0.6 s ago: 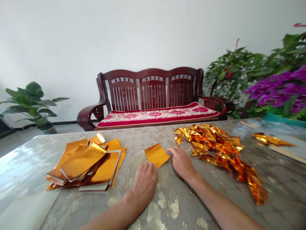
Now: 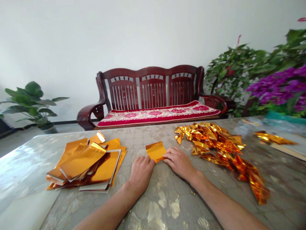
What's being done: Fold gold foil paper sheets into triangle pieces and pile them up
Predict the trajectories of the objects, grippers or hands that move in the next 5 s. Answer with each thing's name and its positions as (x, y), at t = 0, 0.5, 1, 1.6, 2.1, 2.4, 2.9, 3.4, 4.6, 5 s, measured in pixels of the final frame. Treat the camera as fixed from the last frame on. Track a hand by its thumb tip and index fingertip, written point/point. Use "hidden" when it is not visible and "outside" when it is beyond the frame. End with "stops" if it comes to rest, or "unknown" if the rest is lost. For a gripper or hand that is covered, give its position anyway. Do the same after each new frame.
left hand: (151, 166)/(152, 165) (150, 161)/(150, 163) (157, 161)/(155, 153) (147, 155)/(151, 152) (151, 157)/(153, 156) (153, 160)/(154, 161) (150, 160)/(151, 162) (150, 158)/(147, 163) (150, 157)/(145, 161) (152, 160)/(156, 161)
right hand: (165, 159)/(163, 158) (163, 160)/(163, 158) (163, 158)/(160, 156) (161, 160)/(160, 153) (164, 157)/(159, 155) (164, 159)/(162, 160) (164, 160)/(165, 164) (164, 158)/(164, 161) (164, 158)/(164, 158) (163, 158)/(161, 159)

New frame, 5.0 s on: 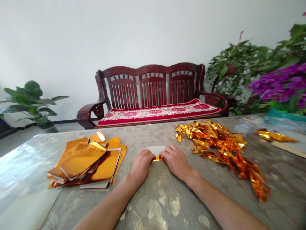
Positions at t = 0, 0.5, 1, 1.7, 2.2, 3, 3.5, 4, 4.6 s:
left hand: (153, 158)/(156, 159) (152, 166)/(155, 165) (150, 167)/(152, 165) (151, 159)/(154, 157) (151, 158)/(154, 154) (151, 159)/(157, 154) (153, 162)/(157, 157) (152, 159)/(154, 161) (150, 160)/(155, 161)
right hand: (163, 156)/(161, 157) (162, 161)/(160, 162) (171, 158)/(168, 162) (165, 156)/(165, 157) (165, 156)/(163, 156) (164, 158)/(159, 159) (165, 158)/(158, 157) (165, 162)/(157, 154) (165, 160)/(160, 163)

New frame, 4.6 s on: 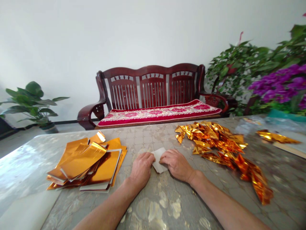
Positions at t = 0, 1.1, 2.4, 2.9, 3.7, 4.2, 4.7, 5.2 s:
left hand: (151, 161)/(155, 162) (158, 166)/(158, 168) (160, 172)/(158, 169) (159, 171)/(157, 169) (153, 172)/(157, 167) (158, 164)/(157, 169) (153, 162)/(152, 165) (152, 162)/(150, 164)
right hand: (166, 161)/(160, 165) (167, 158)/(159, 156) (163, 168)/(164, 167) (164, 167)/(163, 166) (162, 162)/(164, 163) (166, 166)/(164, 160) (166, 155)/(165, 159) (166, 155)/(164, 158)

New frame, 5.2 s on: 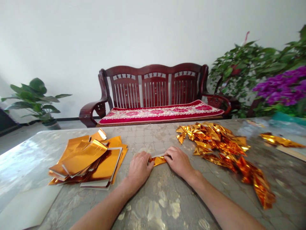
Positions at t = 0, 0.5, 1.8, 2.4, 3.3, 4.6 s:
left hand: (152, 161)/(150, 163) (150, 160)/(148, 162) (149, 160)/(154, 154) (156, 167)/(159, 163) (150, 171)/(154, 161) (155, 175)/(163, 168)
right hand: (166, 155)/(165, 158) (166, 155)/(165, 158) (167, 155)/(166, 158) (167, 154)/(169, 157) (162, 171)/(164, 154) (166, 160)/(163, 162)

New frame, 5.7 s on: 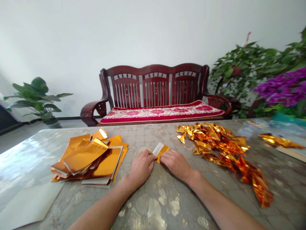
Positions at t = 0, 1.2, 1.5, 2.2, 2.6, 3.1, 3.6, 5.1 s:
left hand: (152, 160)/(158, 159) (156, 160)/(157, 161) (157, 160)/(157, 162) (151, 159)/(154, 160) stops
right hand: (162, 160)/(163, 163) (162, 157)/(162, 160) (161, 160)/(161, 160) (162, 154)/(163, 159) (162, 155)/(163, 159) (162, 155)/(164, 159) (162, 155)/(164, 159) (164, 153)/(165, 157)

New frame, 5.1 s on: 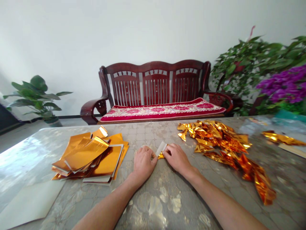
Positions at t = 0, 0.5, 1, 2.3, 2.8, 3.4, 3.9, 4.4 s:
gold foil paper sheet: (160, 153) (159, 152) (160, 153) (162, 157) (164, 161) (165, 161) stops
left hand: (155, 157)/(154, 159) (155, 157)/(154, 159) (157, 159)/(160, 159) (162, 163)/(162, 166) (165, 166)/(165, 167) (165, 168)/(165, 169) stops

